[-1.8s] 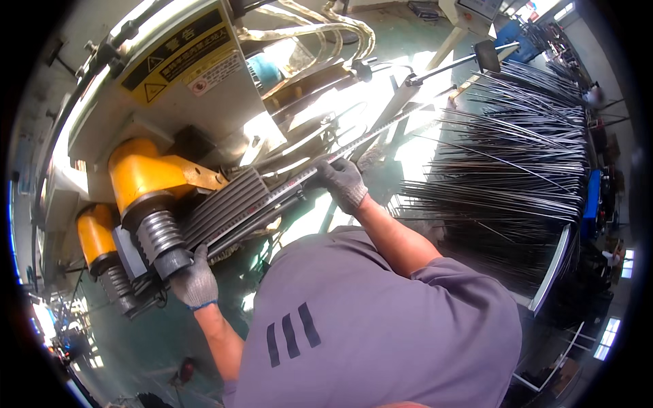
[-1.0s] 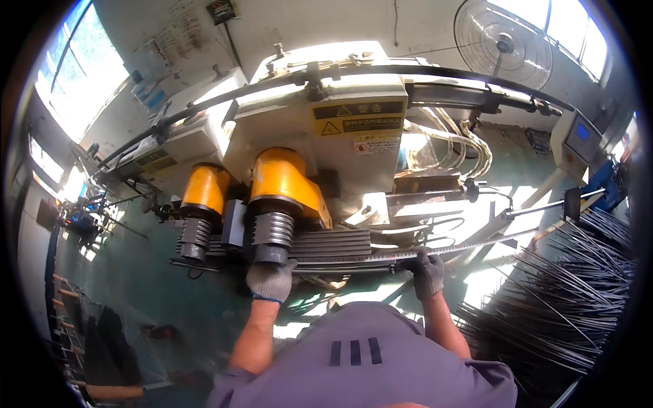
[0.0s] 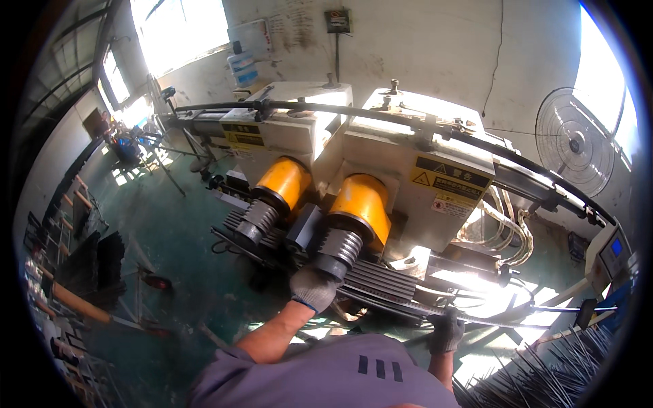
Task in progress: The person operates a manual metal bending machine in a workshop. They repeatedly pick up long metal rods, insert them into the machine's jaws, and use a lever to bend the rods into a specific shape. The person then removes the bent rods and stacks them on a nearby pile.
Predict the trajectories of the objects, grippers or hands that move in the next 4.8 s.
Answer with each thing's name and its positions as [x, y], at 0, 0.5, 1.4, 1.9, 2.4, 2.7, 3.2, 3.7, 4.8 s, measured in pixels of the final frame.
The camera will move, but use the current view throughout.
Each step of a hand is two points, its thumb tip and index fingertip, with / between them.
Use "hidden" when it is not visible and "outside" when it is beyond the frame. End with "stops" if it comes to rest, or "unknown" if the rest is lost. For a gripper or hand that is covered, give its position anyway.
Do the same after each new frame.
tape measure: [398, 303] [396, 301] [398, 312] [426, 282] [415, 280] [413, 280] [408, 277] stops
left hand: [342, 280]/[332, 269] [339, 279]/[333, 269] [374, 313]/[361, 305] [405, 274]/[400, 267] [400, 276]/[401, 266] [397, 276]/[401, 265] [395, 280]/[394, 275] [405, 285]/[402, 274] [408, 283]/[402, 272]
right hand: [433, 323]/[432, 318] [433, 317]/[444, 310] [456, 310]/[447, 312] [454, 294]/[449, 296] [441, 286]/[430, 299] [446, 286]/[437, 289] [435, 290]/[426, 296] [431, 289]/[424, 293] [432, 295]/[430, 289]

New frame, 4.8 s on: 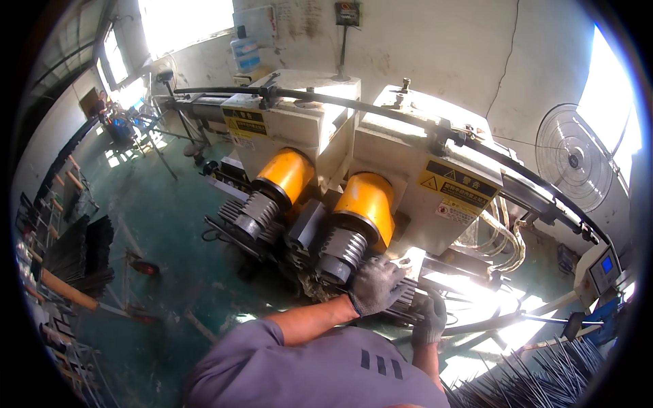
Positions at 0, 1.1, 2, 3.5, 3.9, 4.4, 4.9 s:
black metal stop plate: [572, 326] [572, 326] [572, 326] [572, 326] [558, 326] stops
left hand: [408, 286]/[402, 275] [408, 289]/[406, 271] [403, 327]/[411, 320] [542, 338]/[541, 330] [562, 332]/[557, 320] [569, 335]/[569, 323] [567, 335]/[567, 321]
right hand: [429, 299]/[426, 292] [417, 301]/[415, 298] [412, 303]/[418, 297] [542, 379]/[544, 379] [565, 313]/[564, 311] [558, 314]/[557, 317] [558, 314]/[556, 318]

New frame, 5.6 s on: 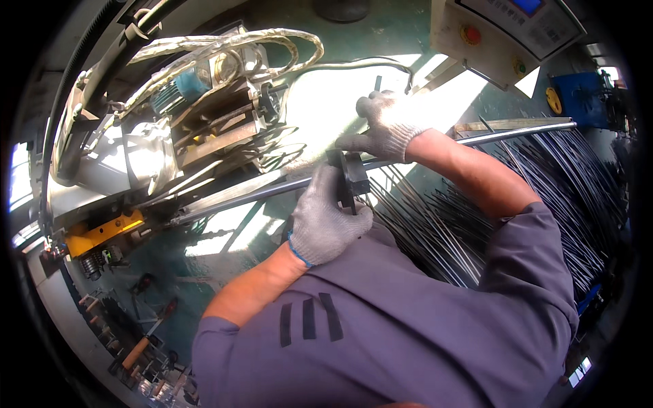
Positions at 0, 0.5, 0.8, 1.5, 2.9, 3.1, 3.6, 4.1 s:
black metal stop plate: [349, 178] [350, 174] [350, 176] [348, 179] [234, 199] [217, 212] [218, 213] [214, 229]
hex key: hidden hidden hidden hidden [256, 164] [260, 160] [254, 169] [285, 146]
left hand: [361, 206]/[349, 181] [368, 202]/[351, 179] [367, 202]/[350, 178] [366, 205]/[347, 179] [236, 231]/[228, 201] [238, 228]/[229, 205] [242, 230]/[227, 195] [162, 250]/[154, 248]
right hand: [344, 143]/[370, 117] [351, 137]/[359, 135] [338, 140]/[325, 132] [298, 158]/[285, 145] [234, 165]/[235, 166] [240, 157]/[250, 156] [262, 173]/[271, 164] [286, 143]/[297, 134]

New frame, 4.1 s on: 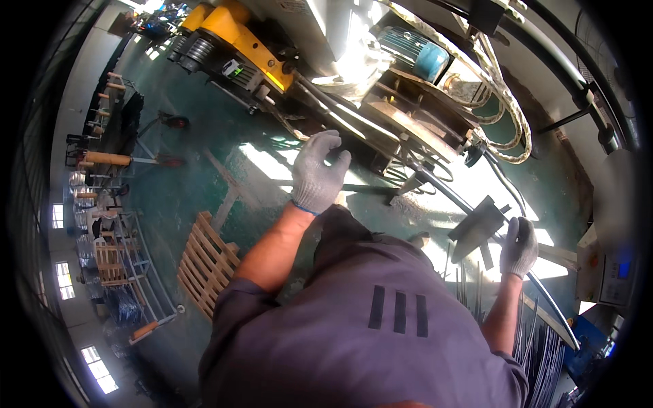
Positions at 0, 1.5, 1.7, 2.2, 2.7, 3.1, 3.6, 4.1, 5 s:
tape measure: [241, 72] [240, 124] [249, 140] [269, 153] [270, 109] [264, 97] [265, 95] [268, 96] [255, 103]
left hand: [345, 154]/[339, 143] [239, 134]/[245, 126] [233, 132]/[236, 130] [215, 116]/[214, 114] [211, 84]/[208, 78] [219, 76]/[213, 71] [221, 74]/[214, 69] [223, 74]/[215, 69] [220, 91]/[213, 85]
right hand: [514, 220]/[518, 221] [237, 127]/[245, 133] [278, 167]/[285, 169] [315, 182]/[317, 184] [337, 141]/[340, 139] [343, 140]/[356, 137] [361, 149]/[367, 143] [353, 145]/[363, 141] [310, 137]/[314, 126]

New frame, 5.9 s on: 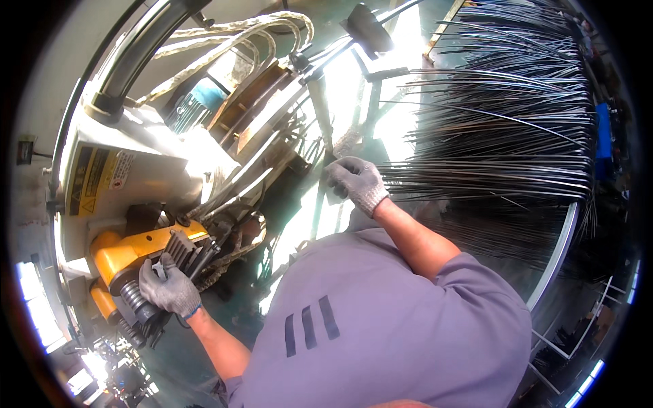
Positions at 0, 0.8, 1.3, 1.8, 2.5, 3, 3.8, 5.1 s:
black metal stop plate: [368, 31] [368, 31] [356, 48] [358, 38] [362, 36] [360, 36] [358, 36] [368, 30]
hex key: hidden hidden [333, 54] [328, 66] [330, 66] [332, 60] [348, 32] hidden
left hand: [165, 254]/[148, 261] [350, 69]/[322, 66] [385, 36]/[357, 33] [371, 54]/[344, 45] [373, 56]/[348, 39] [373, 56]/[346, 41] [371, 55]/[344, 39] [175, 275]/[156, 264]
right hand: [332, 167]/[330, 172] [352, 18]/[371, 14] [331, 48]/[330, 55] [327, 65]/[325, 68] [326, 64]/[325, 69] [332, 59]/[329, 62] [356, 27]/[363, 30] [194, 230]/[184, 220]

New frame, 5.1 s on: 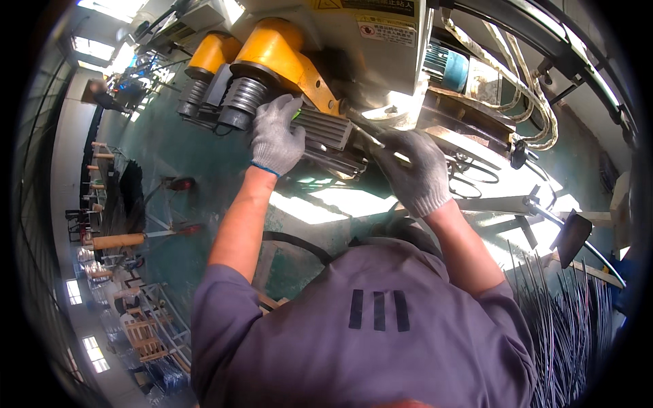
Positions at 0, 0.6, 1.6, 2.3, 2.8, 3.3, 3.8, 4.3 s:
tape measure: [295, 114] [273, 117] [290, 182] [358, 200] [365, 166] [356, 154] [348, 149] [350, 149]
left hand: [296, 128]/[299, 103] [294, 135]/[299, 110] [311, 192]/[327, 162] [261, 153]/[260, 153] [256, 126]/[252, 119] [266, 125]/[254, 118] stops
right hand: [378, 154]/[383, 138] [292, 124]/[306, 110] [309, 185]/[324, 174] [493, 237]/[486, 222] [495, 201]/[483, 201] [512, 208]/[500, 203] [518, 211]/[506, 203] [517, 210]/[506, 205]

